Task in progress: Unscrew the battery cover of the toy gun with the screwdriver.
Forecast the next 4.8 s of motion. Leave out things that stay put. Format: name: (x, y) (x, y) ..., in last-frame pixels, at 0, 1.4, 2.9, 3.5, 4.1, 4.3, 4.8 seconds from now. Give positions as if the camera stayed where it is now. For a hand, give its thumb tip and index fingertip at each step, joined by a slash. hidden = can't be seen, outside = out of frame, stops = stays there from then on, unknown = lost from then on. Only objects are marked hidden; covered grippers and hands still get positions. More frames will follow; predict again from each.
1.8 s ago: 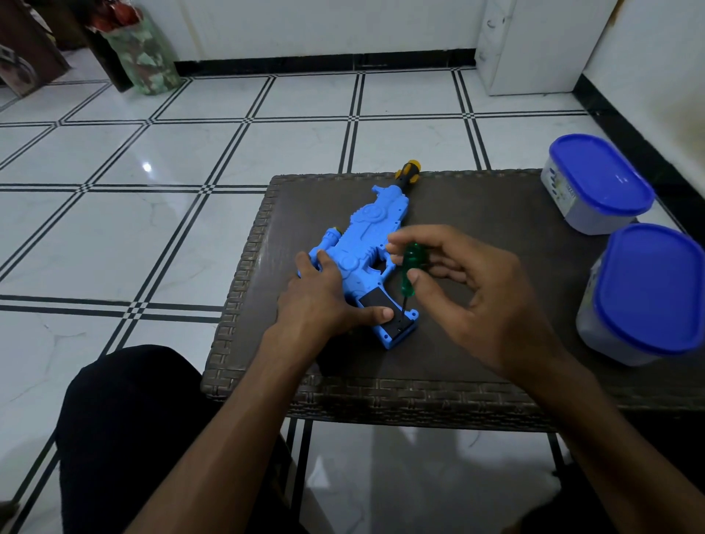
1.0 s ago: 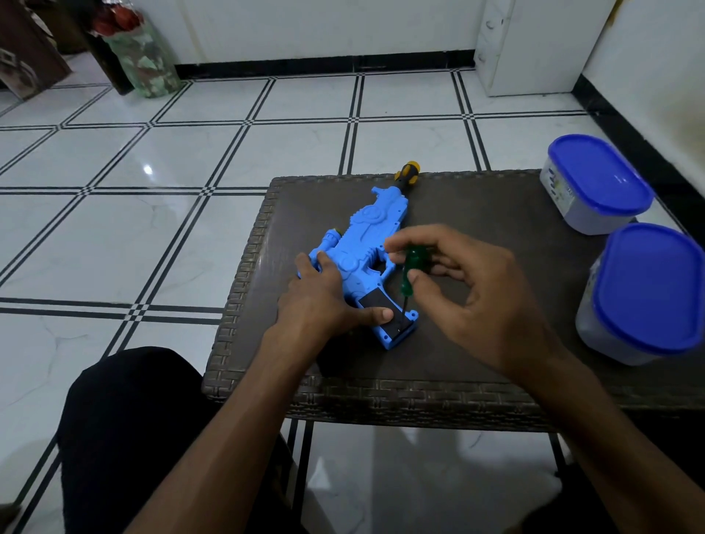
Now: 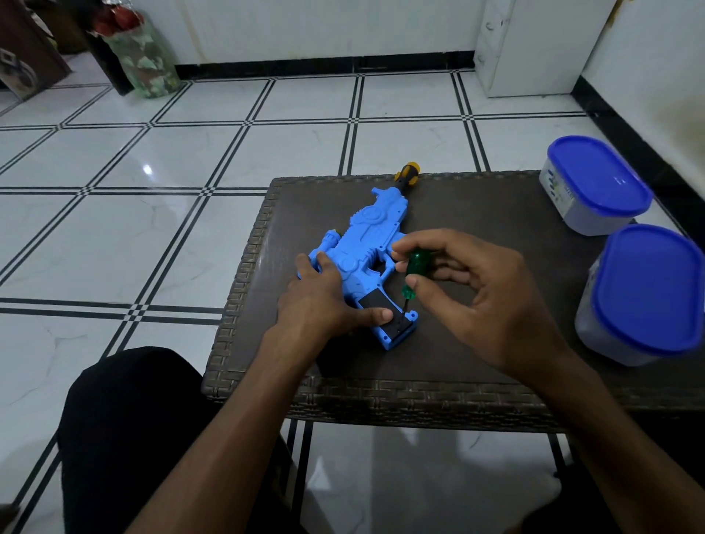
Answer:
blue toy gun: (361, 244) (362, 244) (362, 246) (361, 240) (372, 180) (396, 180) (458, 209)
green screwdriver: (411, 285) (404, 286) (459, 290) (477, 283) stops
black battery cover: (382, 309) (382, 309) (382, 309) (377, 318) (333, 286) hidden hidden
left hand: (392, 315)/(322, 247) (390, 316)/(322, 248) (387, 309)/(324, 250) (382, 290)/(306, 209) (358, 264)/(326, 160) (353, 256)/(347, 165) (379, 253)/(431, 200)
right hand: (411, 280)/(400, 248) (406, 278)/(384, 248) (466, 295)/(436, 281) (400, 189)/(417, 209) (383, 102)/(398, 148) (430, 120)/(425, 143) (513, 167)/(501, 174)

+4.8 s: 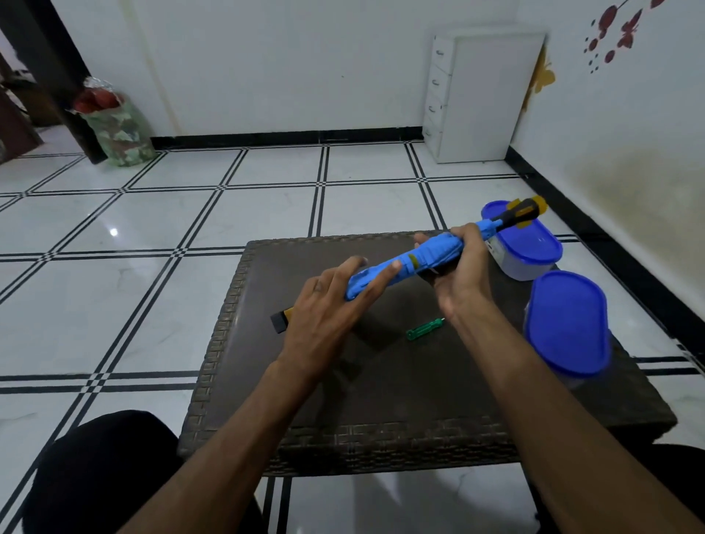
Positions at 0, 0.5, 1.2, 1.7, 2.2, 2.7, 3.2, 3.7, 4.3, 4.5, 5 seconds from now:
blue toy gun: (408, 264) (390, 243) (387, 238) (390, 255) (396, 281) (356, 232) (345, 258) (318, 288) (302, 286) (303, 287) (339, 287)
black battery cover: hidden hidden hidden hidden hidden (340, 302) (355, 339) (338, 356) (334, 337) stops
left hand: (345, 305)/(384, 259) (326, 281)/(360, 242) (317, 284)/(357, 240) (322, 299)/(348, 258) (341, 320)/(367, 288) (309, 264)/(302, 206) (312, 283)/(303, 245) (287, 315)/(282, 292) (277, 307)/(263, 296) (277, 306)/(263, 297) (309, 304)/(305, 303)
right hand: (448, 230)/(439, 235) (427, 208)/(423, 214) (421, 203)/(414, 208) (424, 220)/(415, 219) (433, 251)/(422, 248) (396, 189)/(389, 201) (375, 235)/(378, 236) (366, 276)/(364, 258) (349, 306)/(348, 305) (359, 303)/(358, 310) (438, 293)/(440, 302)

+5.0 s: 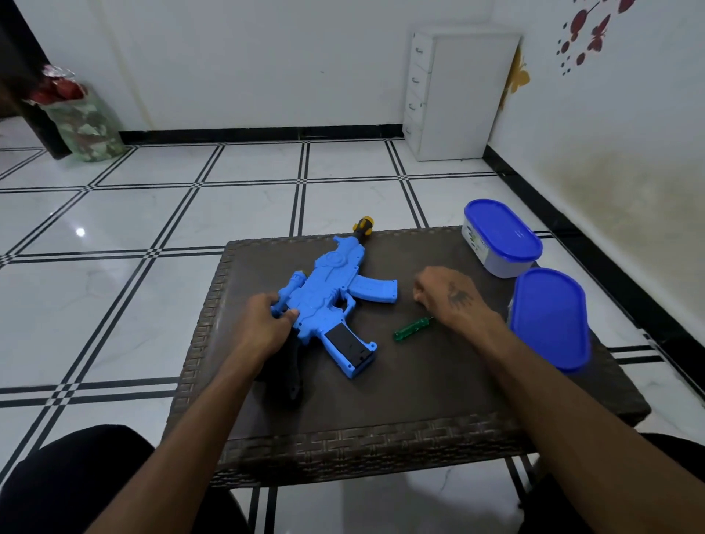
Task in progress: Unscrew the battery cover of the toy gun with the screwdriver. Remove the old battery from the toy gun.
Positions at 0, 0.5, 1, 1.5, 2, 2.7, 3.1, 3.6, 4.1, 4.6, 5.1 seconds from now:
blue toy gun: (325, 288) (340, 284) (343, 284) (342, 288) (332, 288) (330, 289) (336, 287) (332, 292) (319, 291) stops
green screwdriver: (422, 324) (422, 324) (422, 324) (422, 324) (422, 324) (422, 324) (422, 324) (397, 327) (391, 308) (364, 326) (401, 358)
black battery cover: (348, 345) (348, 345) (346, 347) (342, 346) (342, 354) (357, 357) (411, 364) (405, 370) stops
left hand: (294, 307)/(289, 306) (319, 303)/(308, 296) (331, 316)/(323, 286) (327, 315)/(318, 287) (322, 318)/(308, 293) (320, 317)/(306, 292) (318, 319)/(307, 290) (310, 331)/(300, 305) (316, 345)/(316, 324) (341, 357)/(340, 343) (339, 355)/(342, 343)
right hand: (424, 293)/(426, 301) (437, 277)/(427, 281) (341, 328)/(358, 342) (331, 337)/(356, 338) (329, 335)/(359, 343) (360, 353)/(366, 336) (414, 362)/(415, 354) (400, 324)/(404, 315) (386, 292)/(391, 271) (361, 313)/(365, 291) (406, 347)/(417, 329)

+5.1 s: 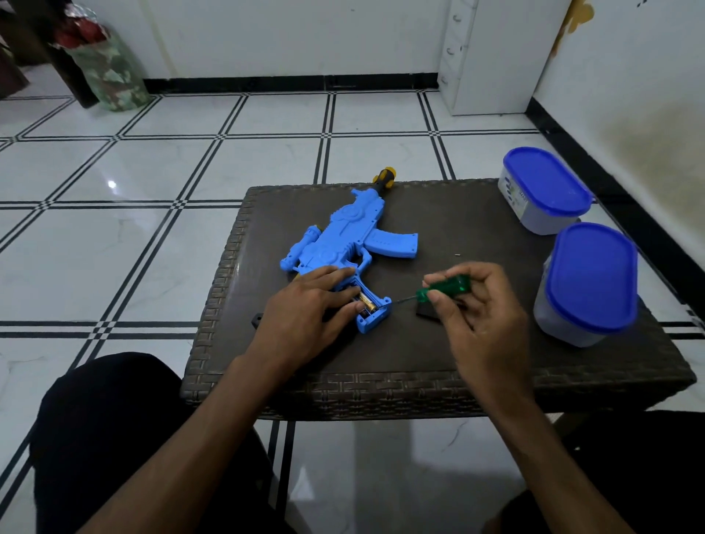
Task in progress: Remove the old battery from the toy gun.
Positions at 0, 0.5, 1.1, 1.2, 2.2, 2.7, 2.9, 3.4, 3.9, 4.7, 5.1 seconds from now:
green screwdriver: (430, 293) (434, 290) (398, 282) (412, 289) hidden hidden (457, 269) (412, 267) (381, 282) (403, 296) (428, 305)
AA battery: (368, 302) (368, 302) (368, 302) (368, 302) (366, 301) (431, 262) (438, 264) hidden hidden hidden (435, 268)
left hand: (360, 300)/(363, 290) (366, 322)/(362, 281) (369, 322)/(361, 286) (370, 323)/(362, 287) (364, 327)/(337, 265) (368, 326)/(341, 266) (373, 323)/(355, 271) (375, 324)/(353, 276) (366, 329)/(350, 279) (367, 329)/(354, 286) (368, 328)/(354, 275)
right hand: (432, 293)/(445, 274) (449, 278)/(457, 261) (411, 275)/(411, 259) (426, 282)/(430, 267) (368, 317)/(369, 298) (434, 256)/(434, 251) (445, 267)/(444, 262) (416, 243)/(398, 222) (385, 263)/(382, 248) (408, 277)/(417, 273) (442, 286)/(453, 286)

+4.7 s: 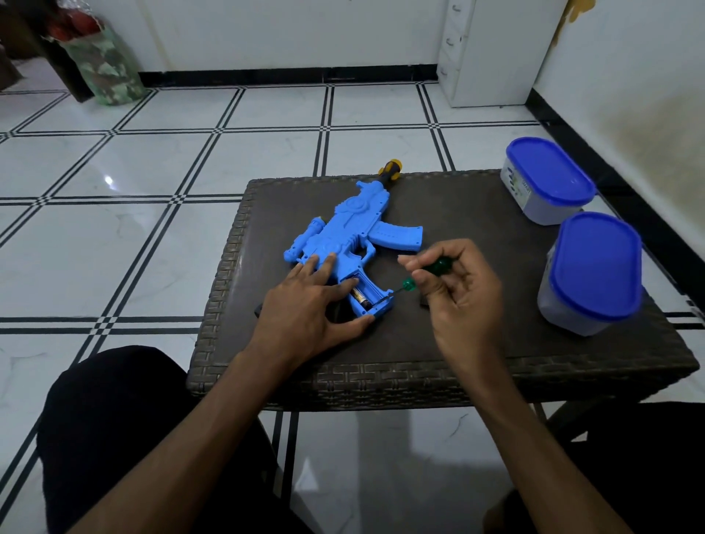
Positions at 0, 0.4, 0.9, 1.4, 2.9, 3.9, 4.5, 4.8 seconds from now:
blue toy gun: (345, 227) (347, 227) (346, 228) (348, 228) (354, 202) (340, 230) stops
green screwdriver: (413, 282) (435, 289) hidden hidden (423, 251) (387, 252) (371, 238) (386, 233)
left hand: (372, 320)/(358, 277) (373, 318)/(358, 266) (361, 319)/(340, 260) (358, 313)/(342, 260) (315, 276)/(305, 223) (353, 297)/(332, 263) (354, 296)/(339, 270) (351, 295)/(340, 273)
right hand: (414, 266)/(423, 261) (448, 275)/(459, 274) (366, 305)/(369, 285) (360, 284)/(350, 276) (419, 256)/(389, 249) (393, 228)/(408, 231) (379, 211)/(379, 215) (396, 199)/(390, 203)

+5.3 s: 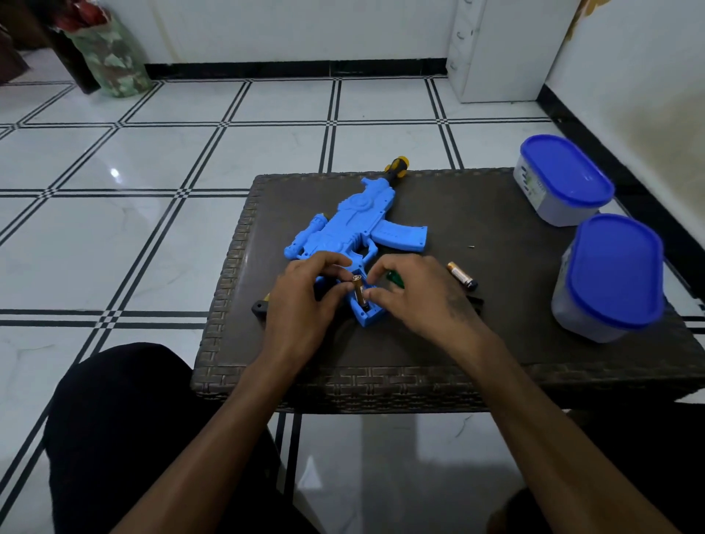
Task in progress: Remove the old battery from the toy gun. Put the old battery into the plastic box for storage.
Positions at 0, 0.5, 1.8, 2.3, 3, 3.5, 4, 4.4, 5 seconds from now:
blue toy gun: (348, 226) (350, 224) (331, 242) stops
green screwdriver: (397, 279) (481, 248) (521, 285) stops
AA battery: (359, 291) (453, 252) (474, 269) stops
clear plastic box: (553, 198) (553, 198) (538, 175) (524, 195) (543, 187) (529, 216) (534, 211) (532, 213) (550, 181)
blue oval box lid: (566, 170) (566, 170) (559, 150) (533, 166) (540, 161) (549, 171) (557, 161) (563, 150) (429, 150)
left hand: (353, 287)/(351, 267) (377, 300)/(361, 263) (465, 225)/(460, 210) (478, 202)/(480, 184) (537, 186)/(498, 161) (564, 207)/(519, 193) (565, 204)/(523, 193) (571, 179)/(523, 189) (442, 180)/(405, 175)
right hand: (359, 291)/(368, 278) (449, 250)/(454, 255) (545, 178)/(559, 163) (586, 193)/(548, 166) (564, 160)/(582, 169) (543, 164)/(578, 166) (562, 151)/(591, 155) (608, 136)/(580, 153) (489, 230)/(476, 227)

